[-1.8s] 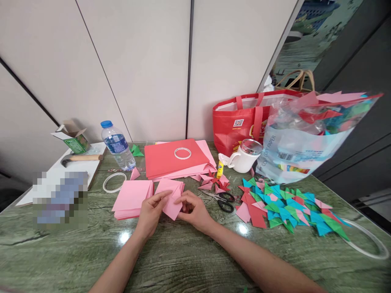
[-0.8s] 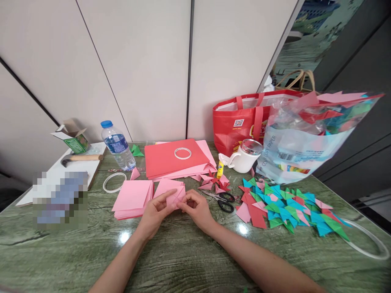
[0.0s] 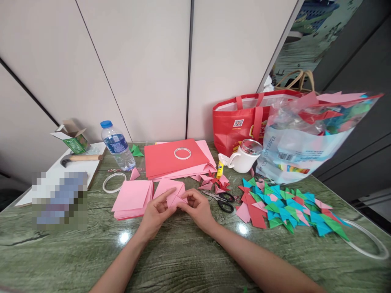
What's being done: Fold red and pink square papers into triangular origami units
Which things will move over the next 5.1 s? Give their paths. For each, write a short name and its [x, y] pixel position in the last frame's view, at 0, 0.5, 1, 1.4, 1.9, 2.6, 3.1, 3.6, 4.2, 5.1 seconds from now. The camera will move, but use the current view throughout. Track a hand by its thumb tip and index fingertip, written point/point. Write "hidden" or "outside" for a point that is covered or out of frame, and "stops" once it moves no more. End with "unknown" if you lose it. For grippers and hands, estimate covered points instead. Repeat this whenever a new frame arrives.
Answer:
pink paper folded into a triangular unit: [176, 200] [176, 199] [175, 199] [175, 198] [173, 192] [178, 207] [179, 206] [179, 208] [180, 200] [178, 197]
left hand: [178, 207]/[175, 188] [178, 206]/[176, 188] [178, 205]/[176, 189] [179, 205]/[176, 189] [172, 198]/[161, 180] [177, 206]/[170, 183] [175, 201]/[173, 200] [175, 200]/[174, 201] [177, 201]/[180, 199] [176, 206]/[180, 201]
right hand: [178, 204]/[181, 200] [179, 203]/[182, 199] [181, 201]/[181, 201] [181, 204]/[180, 200] [184, 202]/[181, 198] [182, 201]/[178, 193] [181, 203]/[183, 194] [178, 206]/[180, 199] [185, 199]/[185, 198] [184, 204]/[182, 202]

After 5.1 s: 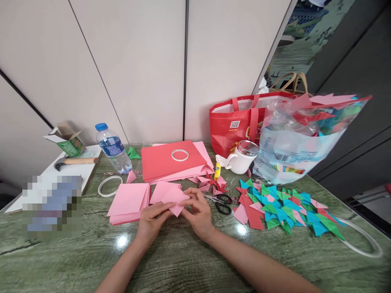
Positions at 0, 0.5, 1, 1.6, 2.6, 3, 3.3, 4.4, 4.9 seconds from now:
left hand: [173, 210]/[177, 205] [169, 206]/[172, 201] [173, 209]/[173, 206] [175, 208]/[172, 203] [176, 206]/[171, 203] [176, 207]/[170, 202] [176, 206]/[170, 198] [177, 206]/[176, 207] [174, 206]/[174, 204]

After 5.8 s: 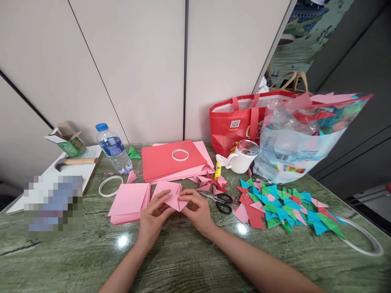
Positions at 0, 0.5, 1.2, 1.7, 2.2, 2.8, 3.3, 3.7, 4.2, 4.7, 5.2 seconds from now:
left hand: [174, 208]/[173, 197] [173, 207]/[174, 202] [172, 207]/[175, 204] [171, 206]/[169, 200] [168, 206]/[172, 206] [167, 205]/[173, 201] [172, 208]/[171, 196] [175, 209]/[173, 195] [175, 206]/[171, 192] [174, 206]/[171, 195] [174, 207]/[173, 201]
right hand: [179, 206]/[178, 200] [182, 205]/[177, 198] [180, 206]/[177, 204] [178, 206]/[178, 201] [181, 206]/[178, 208] [177, 209]/[179, 208] [179, 205]/[178, 203] [177, 206]/[179, 202] [178, 205]/[178, 199] [177, 207]/[174, 200] [179, 206]/[175, 204]

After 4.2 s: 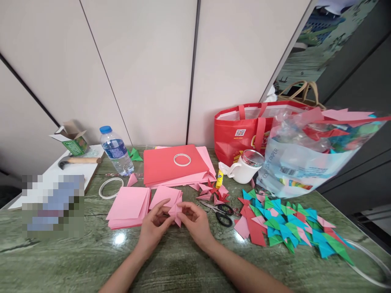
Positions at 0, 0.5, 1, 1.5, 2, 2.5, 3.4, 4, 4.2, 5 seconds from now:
pink paper folded into a triangular unit: [175, 212] [173, 214] [174, 214] [176, 214] [176, 214] [176, 215] [178, 217] [178, 216] [177, 217] [203, 193]
left hand: [175, 216]/[171, 200] [174, 216]/[171, 203] [173, 216]/[173, 210] [180, 221]/[179, 217] [177, 220]/[180, 216] [177, 219]/[181, 222] [178, 220]/[181, 223] [180, 220]/[179, 225] [177, 218]/[174, 220] [166, 211]/[167, 205]
right hand: [178, 214]/[178, 207] [177, 216]/[174, 208] [179, 216]/[175, 213] [180, 210]/[179, 212] [180, 212]/[175, 210] [178, 214]/[176, 214] [178, 215]/[177, 218] [178, 214]/[178, 217] [177, 215]/[180, 222] [201, 197]/[194, 202]

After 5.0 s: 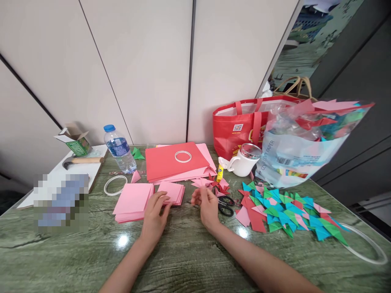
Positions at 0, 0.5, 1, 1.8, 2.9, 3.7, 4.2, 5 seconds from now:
pink square paper sheet: [170, 192] [171, 193] [172, 194] [179, 197] [178, 203] stops
left hand: [170, 203]/[171, 198] [168, 203]/[168, 192] [166, 202]/[168, 191] [176, 207]/[174, 193] [177, 206]/[171, 188] [176, 206]/[174, 198] stops
right hand: [203, 188]/[196, 194] [185, 199]/[183, 196] [183, 202]/[184, 193] [184, 203]/[185, 204] [182, 205]/[186, 198] [181, 205]/[183, 199] stops

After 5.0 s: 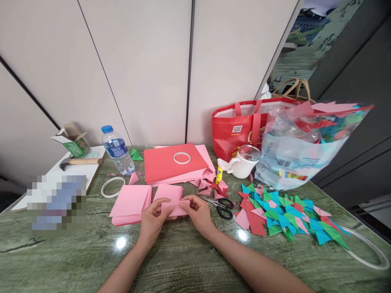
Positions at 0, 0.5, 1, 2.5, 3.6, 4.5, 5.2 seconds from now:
left hand: [175, 208]/[171, 201] [176, 210]/[173, 203] [175, 207]/[174, 203] [173, 206]/[171, 204] [168, 203]/[166, 200] [175, 208]/[172, 198] [176, 210]/[175, 203]

